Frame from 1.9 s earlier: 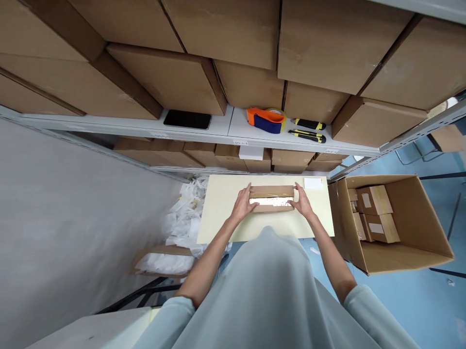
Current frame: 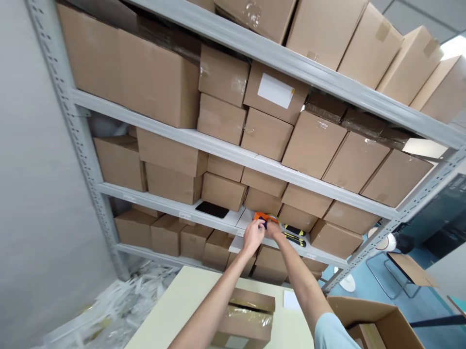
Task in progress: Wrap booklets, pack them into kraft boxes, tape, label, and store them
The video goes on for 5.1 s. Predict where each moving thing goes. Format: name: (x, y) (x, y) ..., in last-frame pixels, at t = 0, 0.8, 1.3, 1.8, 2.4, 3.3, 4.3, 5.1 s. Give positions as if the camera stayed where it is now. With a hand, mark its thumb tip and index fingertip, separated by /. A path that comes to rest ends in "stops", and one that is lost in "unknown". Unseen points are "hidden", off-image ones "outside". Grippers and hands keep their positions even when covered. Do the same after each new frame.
small kraft cardboard box: (246, 320) (246, 320) (246, 320) (246, 320) (246, 320) (245, 305) (244, 313) (250, 321)
orange and blue tape dispenser: (265, 220) (266, 271) (260, 305) (262, 316) (280, 336) (270, 312) (260, 314) (304, 330)
left hand: (260, 228)/(265, 224) (253, 285)/(254, 281) (251, 283)/(251, 270) (265, 282)/(264, 289) (248, 283)/(247, 284) (229, 301)/(230, 303) (227, 309)/(225, 308) (232, 311)/(229, 313)
right hand: (262, 228)/(264, 223) (258, 280)/(258, 272) (253, 308)/(253, 299) (260, 328)/(260, 315) (278, 331)/(281, 333) (262, 307)/(270, 313) (249, 308)/(261, 315) (302, 315)/(309, 320)

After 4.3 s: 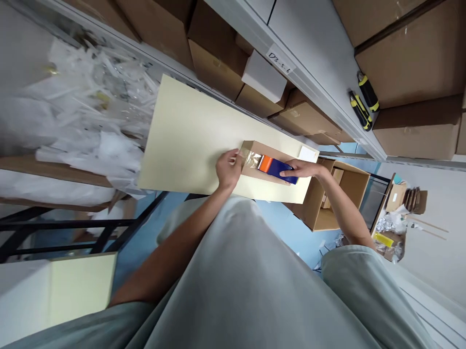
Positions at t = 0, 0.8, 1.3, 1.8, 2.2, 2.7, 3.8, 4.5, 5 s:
small kraft cardboard box: (261, 161) (267, 165) (262, 163) (263, 168) (265, 172) (270, 189) (269, 171) (276, 168) (265, 167)
orange and blue tape dispenser: (278, 169) (308, 183) (298, 176) (290, 174) (299, 162) (315, 44) stops
right hand: (279, 178)/(287, 180) (321, 188)/(320, 187) (306, 186)/(310, 187) (297, 187)/(295, 183) (311, 176)/(310, 173) (331, 80)/(336, 59) (276, 168)/(284, 165) (289, 176)/(287, 171) (273, 188)/(274, 182)

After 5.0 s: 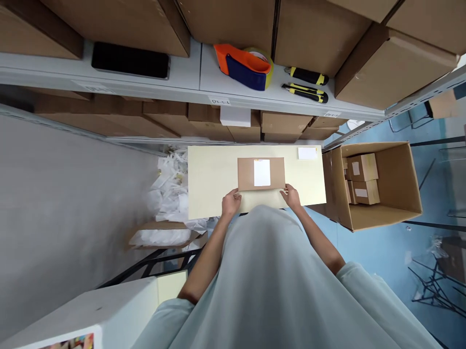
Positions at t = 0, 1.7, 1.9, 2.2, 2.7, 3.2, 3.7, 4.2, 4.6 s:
small kraft cardboard box: (261, 174) (249, 170) stops
orange and blue tape dispenser: (244, 67) hidden (246, 65) (244, 84) (288, 186) (295, 196) (301, 199) stops
left hand: (239, 196)/(239, 188) (204, 139)/(209, 129) (223, 144)/(226, 134) (252, 152)/(250, 144) (288, 201)/(287, 197) (288, 199)/(284, 192) (298, 213)/(298, 210) (295, 211)/(298, 204) (290, 205)/(293, 205)

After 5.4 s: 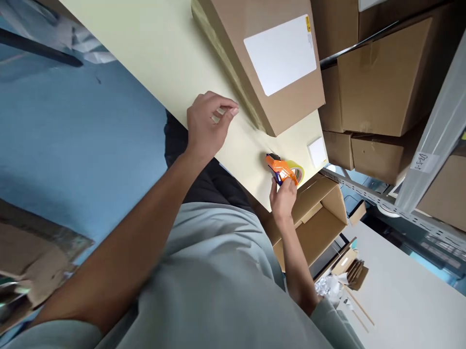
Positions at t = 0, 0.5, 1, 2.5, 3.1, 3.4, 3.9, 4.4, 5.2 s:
small kraft cardboard box: (266, 58) (266, 58) (290, 51) hidden (266, 117) (268, 118) (261, 117) (246, 90) (239, 86)
orange and blue tape dispenser: (283, 170) (281, 167) (260, 169) (244, 146) (236, 174) (278, 181) (281, 143) (226, 151) (271, 147)
left hand: (239, 106)/(239, 110) (247, 103)/(237, 84) (282, 108)/(267, 74) unknown
right hand: (275, 178)/(278, 180) (271, 175)/(272, 178) (255, 180)/(258, 179) (259, 170)/(254, 158) (251, 193)/(247, 179) (286, 197)/(285, 188) (289, 164)/(287, 153) (229, 175)/(222, 157) (283, 167)/(277, 158)

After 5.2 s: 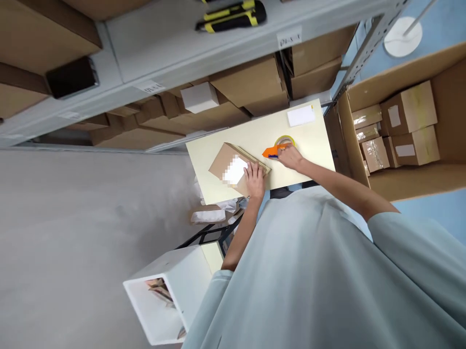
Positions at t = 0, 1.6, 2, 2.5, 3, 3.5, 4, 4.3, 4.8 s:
small kraft cardboard box: (237, 169) (229, 171) (229, 169) (234, 172) (239, 159) (246, 163) (251, 150) (246, 153) (246, 148)
orange and blue tape dispenser: (279, 149) (150, 31) stops
left hand: (266, 174)/(264, 167) (222, 178)/(229, 165) (247, 178)/(248, 167) (232, 151)/(231, 145) (204, 154)/(215, 159) (221, 166)/(230, 161) (235, 170)/(233, 162) (245, 168)/(221, 154) (290, 121)/(290, 121)
right hand: (282, 155)/(280, 153) (252, 142)/(262, 135) (258, 173)/(257, 172) (263, 170)/(265, 175) (254, 158)/(261, 154) (250, 164)/(260, 160) (269, 166)/(270, 151) (285, 158)/(284, 147) (312, 113)/(312, 113)

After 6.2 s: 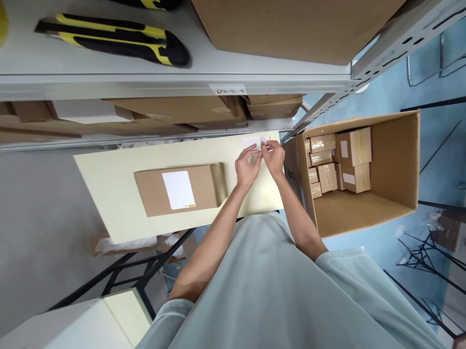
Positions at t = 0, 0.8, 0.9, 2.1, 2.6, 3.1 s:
white label sheet with yellow mark: (255, 144) (281, 146) (282, 147) (238, 206) (215, 227) (117, 286)
left hand: (257, 153)/(259, 151) (265, 153)/(270, 141) (267, 152)/(271, 141) (230, 222)/(235, 219) (205, 262)/(208, 253) (119, 338)/(134, 320)
right hand: (262, 142)/(262, 145) (290, 143)/(288, 149) (292, 145)/(290, 152) (245, 217)/(237, 201) (212, 258)/(204, 232) (104, 345)/(113, 307)

